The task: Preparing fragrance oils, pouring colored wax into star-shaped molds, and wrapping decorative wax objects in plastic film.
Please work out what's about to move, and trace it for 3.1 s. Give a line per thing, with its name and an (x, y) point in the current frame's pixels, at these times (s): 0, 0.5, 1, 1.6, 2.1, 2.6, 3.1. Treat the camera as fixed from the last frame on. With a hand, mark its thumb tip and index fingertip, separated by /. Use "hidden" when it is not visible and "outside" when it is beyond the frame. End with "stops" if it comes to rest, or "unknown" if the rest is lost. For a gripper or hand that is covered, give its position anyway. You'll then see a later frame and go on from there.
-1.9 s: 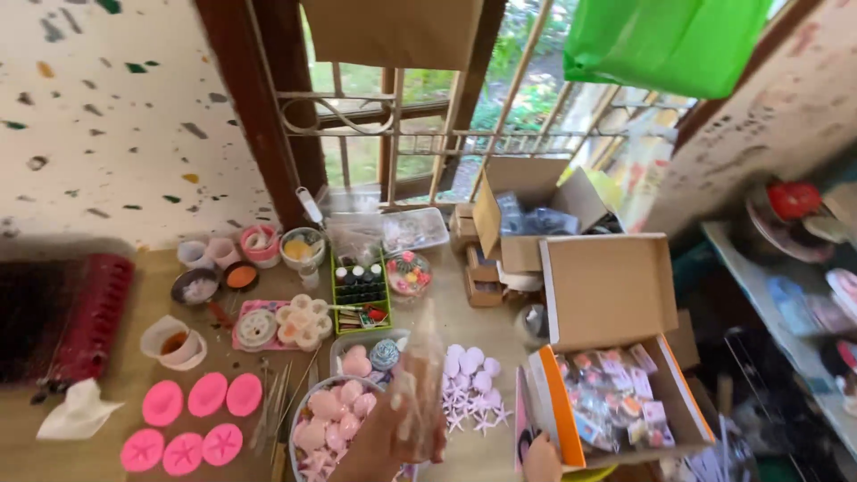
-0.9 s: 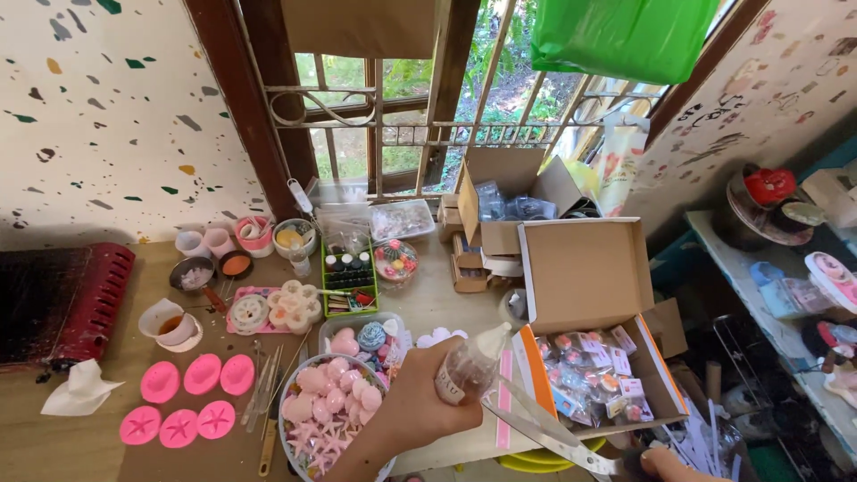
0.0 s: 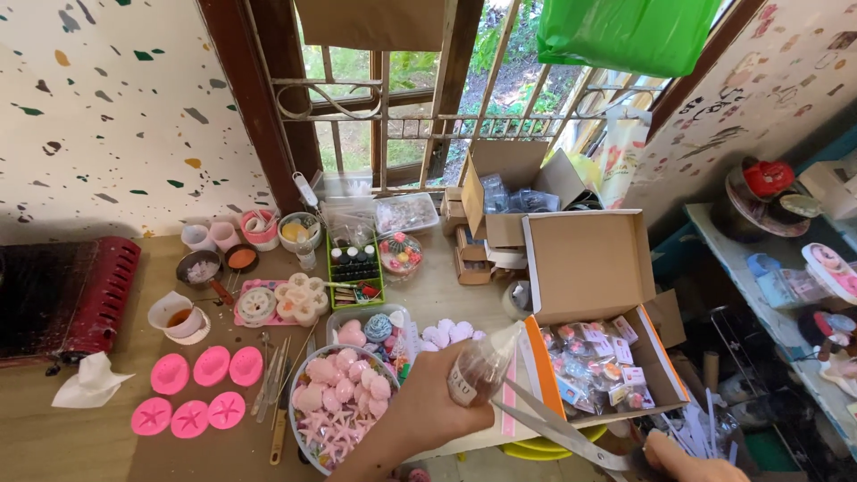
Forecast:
squeeze bottle of amber fragrance oil: (478, 371) (474, 364) (465, 358) (473, 368) (457, 361) (465, 362) (458, 356)
black-handled scissors: (592, 453) (586, 447) (588, 441) (578, 444) (574, 441) (575, 451) (575, 449)
clear plastic wrapper: (486, 363) (481, 355) (472, 349) (481, 357) (466, 352) (473, 353) (464, 348)
small white bottle cap: (518, 327) (514, 318) (502, 314) (510, 327) (499, 322) (507, 324) (491, 320)
left hand: (489, 409)/(482, 379) (477, 412)/(477, 391) (472, 396)/(465, 376) (475, 417)/(470, 401) (458, 401)/(454, 378) (473, 393)/(471, 366) (472, 377)/(453, 346)
right hand: (668, 471)/(648, 443) (648, 461)/(641, 436) (660, 457)/(654, 427) (633, 468)/(623, 430) (639, 466)/(619, 425) (642, 478)/(623, 443) (645, 473)/(629, 449)

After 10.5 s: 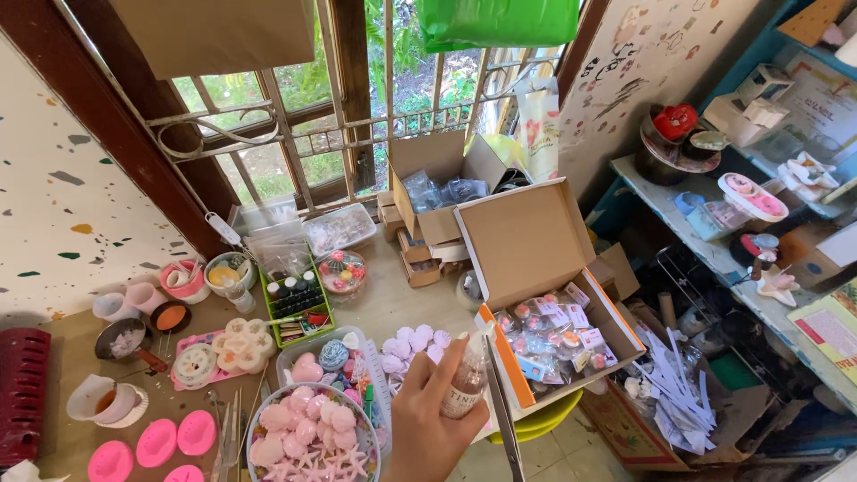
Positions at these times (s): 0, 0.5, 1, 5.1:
squeeze bottle of amber fragrance oil: (466, 382) (467, 385) (481, 403) (398, 388)
clear plastic wrapper: (470, 371) (470, 374) (485, 393) (405, 403)
left hand: (476, 399)/(461, 339) (476, 404)/(460, 344) (491, 427)/(474, 366) (395, 382)/(388, 362)

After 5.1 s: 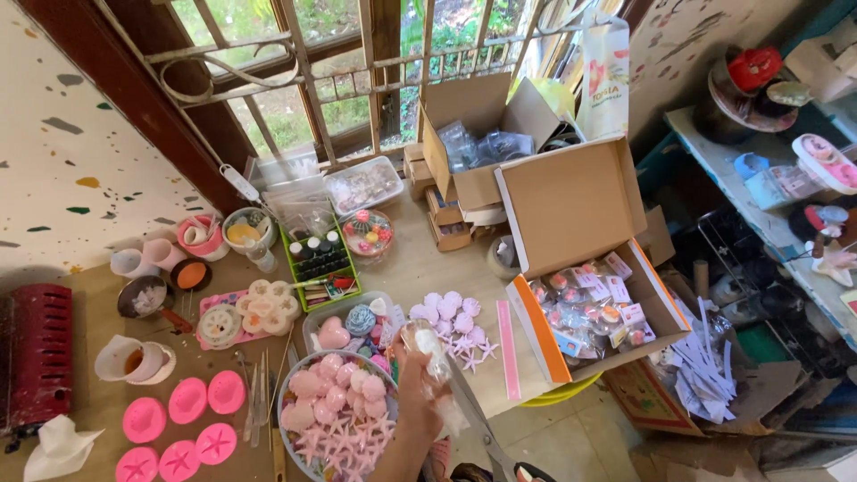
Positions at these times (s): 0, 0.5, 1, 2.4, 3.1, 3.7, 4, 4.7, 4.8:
squeeze bottle of amber fragrance oil: (428, 359) (443, 364) (441, 369) (502, 398) (617, 385) (657, 394) (662, 414) (708, 388) (707, 396)
clear plastic wrapper: (437, 375) (451, 377) (442, 384) (518, 400) (613, 398) (671, 375) (653, 410) (694, 394) (688, 403)
left hand: (427, 354)/(417, 329) (440, 359)/(426, 329) (423, 341)/(452, 340) (490, 386)/(494, 371) (635, 380)/(624, 369) (674, 410)/(647, 384) (669, 422)/(647, 407) (717, 408)/(683, 384) (727, 413)/(690, 389)

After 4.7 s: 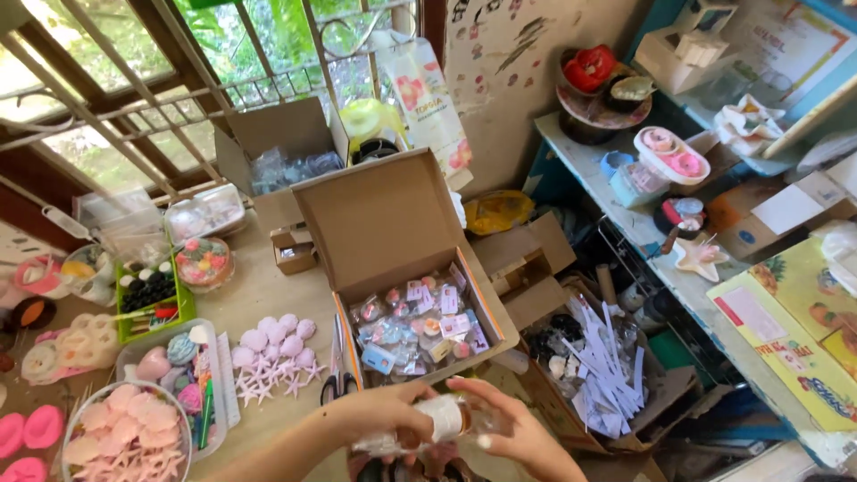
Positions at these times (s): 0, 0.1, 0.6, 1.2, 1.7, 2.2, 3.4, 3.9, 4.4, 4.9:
squeeze bottle of amber fragrance oil: (435, 420) (433, 430) (451, 381) (465, 361) (464, 341) (472, 352) (465, 373) (427, 344) (441, 321) hidden
clear plastic wrapper: (418, 428) (410, 438) (463, 383) (485, 346) (492, 342) (504, 352) (614, 316) hidden hidden hidden
small white bottle cap: hidden hidden hidden (422, 332) (422, 283) (441, 264) (468, 346) (412, 323) (443, 290) hidden
left hand: (428, 444)/(437, 416) (432, 449)/(439, 421) (425, 354)/(446, 377) (493, 380)/(475, 366) (488, 357)/(481, 346) (489, 347)/(494, 339) (492, 395)/(487, 374) (459, 353)/(436, 325) (464, 329)/(429, 304) (297, 456)/(288, 452)
right hand: (481, 443)/(455, 391) (463, 438)/(448, 401) (492, 385)/(488, 381) (503, 334)/(492, 329) (474, 390)/(476, 374) (497, 391)/(480, 387) (654, 333)/(652, 332) unknown

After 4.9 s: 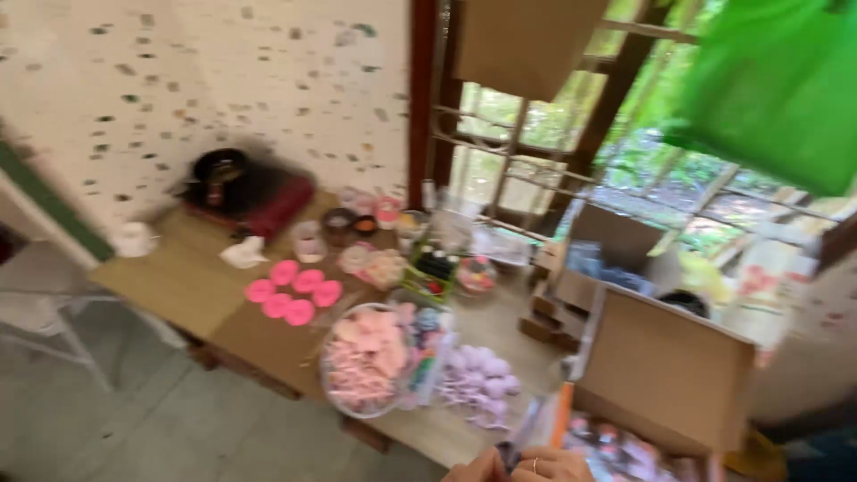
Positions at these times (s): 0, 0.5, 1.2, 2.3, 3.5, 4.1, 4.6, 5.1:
squeeze bottle of amber fragrance oil: hidden hidden (224, 259) (211, 218) (296, 252) (300, 254) (277, 256) (254, 229)
small white bottle cap: hidden hidden (227, 229) hidden hidden hidden (338, 267) (283, 221)
left hand: (485, 457)/(478, 446) (289, 423)/(284, 426) (228, 268)/(231, 247) (212, 218)/(227, 211) (288, 244)/(297, 251) (297, 254)/(303, 260) (272, 266)/(282, 251) (244, 239)/(258, 219)
right hand: outside/(520, 469) (269, 462)/(286, 458) (227, 230)/(244, 239) (351, 274)/(356, 279) (305, 257)/(300, 265) (304, 255)/(300, 263) (337, 272)/(345, 271) (285, 227)/(288, 218)

